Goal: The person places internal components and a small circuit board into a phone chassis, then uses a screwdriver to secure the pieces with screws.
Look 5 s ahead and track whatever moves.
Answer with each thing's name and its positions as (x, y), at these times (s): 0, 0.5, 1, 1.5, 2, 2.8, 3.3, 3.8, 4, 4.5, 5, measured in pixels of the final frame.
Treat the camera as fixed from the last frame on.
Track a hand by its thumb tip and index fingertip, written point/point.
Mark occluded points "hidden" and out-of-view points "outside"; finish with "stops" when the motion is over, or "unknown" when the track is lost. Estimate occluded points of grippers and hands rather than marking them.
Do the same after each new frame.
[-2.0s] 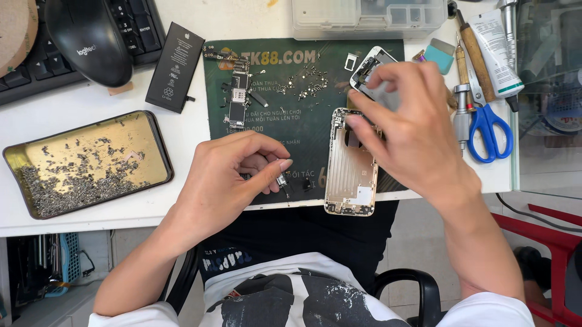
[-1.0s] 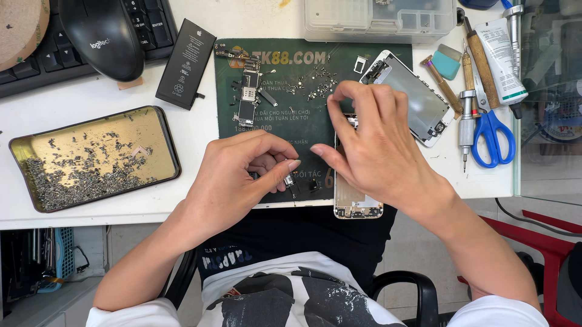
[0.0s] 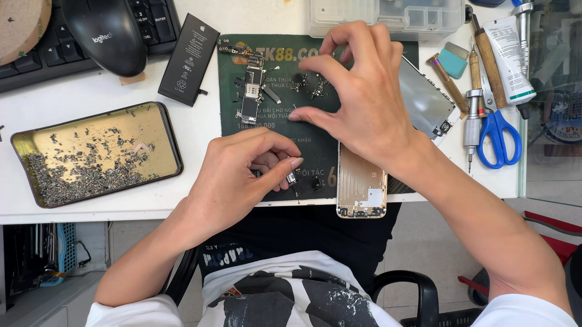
right hand: (284, 121)/(304, 72) (317, 118)/(331, 44) (306, 98)/(334, 44) (307, 90)/(342, 48) (330, 134)/(344, 72) (310, 157)/(314, 74) (317, 121)/(322, 69) (322, 103)/(331, 60) (305, 116)/(312, 66) (316, 132)/(306, 74) (310, 97)/(332, 52)

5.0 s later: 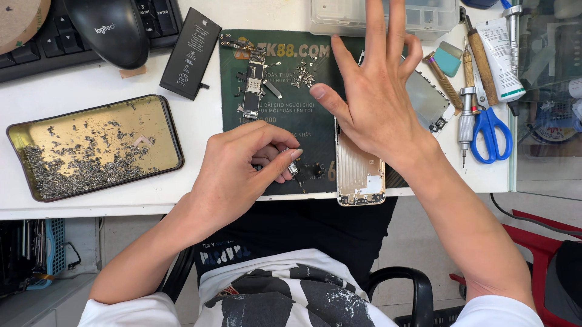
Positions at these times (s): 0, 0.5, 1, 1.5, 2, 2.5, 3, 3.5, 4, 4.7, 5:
small black phone component with flex cable and metal plate: (295, 169) (295, 169) (358, 159) (382, 155) (374, 164) (373, 163) (372, 164) (372, 163) (368, 172) (369, 164) (367, 167)
gold phone chassis: (360, 153) (360, 153) (360, 153) (360, 153) (365, 125) (364, 127) stops
left hand: (296, 155)/(295, 152) (295, 154)/(295, 150) (347, 156)/(347, 147) (348, 192)/(343, 144) (343, 184)/(342, 163) (341, 182)/(341, 166) (340, 182)/(338, 172) (340, 180)/(338, 171) (345, 176)/(339, 173) stops
right hand: (313, 91)/(332, 50) (360, 94)/(344, 55) (364, 158)/(364, 146) (391, 152)/(398, 136) (370, 168)/(372, 156) (366, 168)/(367, 155) (365, 166)/(363, 155) (366, 161)/(358, 157) (351, 186)/(356, 177) (349, 184)/(356, 182) (346, 183)/(354, 180)

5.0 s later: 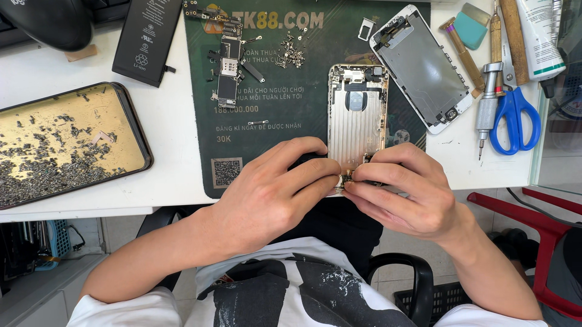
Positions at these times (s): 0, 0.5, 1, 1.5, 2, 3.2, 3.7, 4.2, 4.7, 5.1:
left hand: (334, 178)/(329, 178) (328, 183)/(332, 171) (325, 189)/(329, 175) (323, 185)/(335, 172) (337, 177)/(342, 173) (340, 181)/(343, 182) (349, 183)/(343, 173) (340, 174)/(335, 180) (339, 174)/(339, 177) (345, 178)/(338, 176)
right hand: (341, 185)/(350, 181) (338, 182)/(340, 174) (336, 184)/(339, 181) (335, 189)/(338, 178) (376, 188)/(381, 179) (363, 185)/(363, 184) (361, 180)/(358, 173) (359, 182)/(355, 178) (360, 183)/(355, 176) (356, 186)/(352, 171)

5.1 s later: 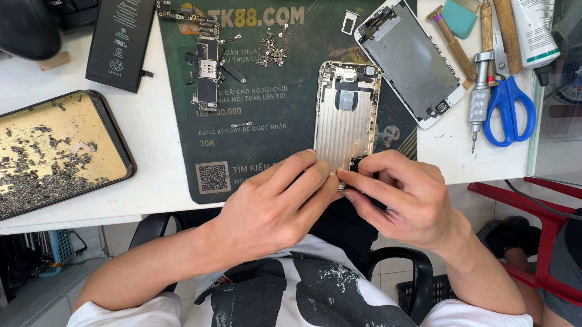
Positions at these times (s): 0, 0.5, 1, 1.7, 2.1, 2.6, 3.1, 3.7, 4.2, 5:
left hand: (333, 179)/(327, 177) (329, 175)/(326, 181) (333, 186)/(325, 187) (336, 197)/(330, 183) (331, 190)/(326, 184) (331, 179)/(329, 181) (330, 203)/(331, 187) (337, 201)/(331, 188) (341, 197)/(321, 201) (346, 187)/(321, 193)
right hand: (347, 185)/(342, 170) (361, 183)/(358, 178) (357, 188)/(355, 183) (351, 191)/(349, 186) (353, 192)/(346, 187) (346, 186)/(348, 187) (372, 185)/(373, 186) (390, 176)/(387, 174) (491, 92)/(494, 90) outside

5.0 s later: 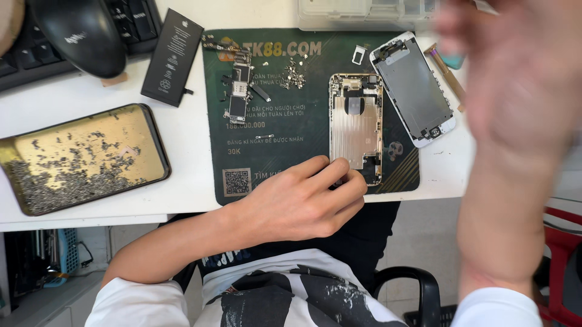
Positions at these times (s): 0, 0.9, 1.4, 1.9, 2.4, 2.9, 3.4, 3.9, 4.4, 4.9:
silver precision screwdriver: hidden (358, 11) (349, 18) (378, 30) (459, 177) (440, 179) (436, 179) (425, 187) (402, 187) (420, 178)
right hand: (518, 5)/outside (335, 24)/outside (323, 33)/outside (349, 47)/(387, 1) (433, 174)/(510, 158) (407, 178)/(471, 163) (403, 177)/(467, 162) (403, 193)/(443, 181) (394, 190)/(399, 181) (384, 193)/(388, 172)

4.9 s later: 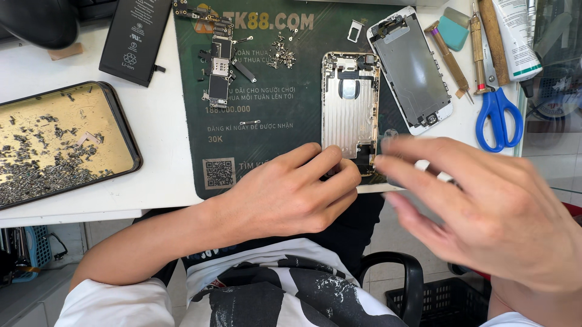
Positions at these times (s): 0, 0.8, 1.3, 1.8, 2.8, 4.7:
silver precision screwdriver: (422, 169) hidden hidden hidden (520, 45) outside
left hand: (354, 180)/(331, 183) (349, 178)/(328, 185) (340, 192)/(338, 174) (342, 191)/(342, 172) (347, 190)/(338, 177) (346, 188)/(336, 176)
right hand: (384, 185)/(389, 163) (389, 179)/(392, 164) (388, 179)/(387, 157) (383, 177)/(384, 151) (442, 62)/(489, 38) outside

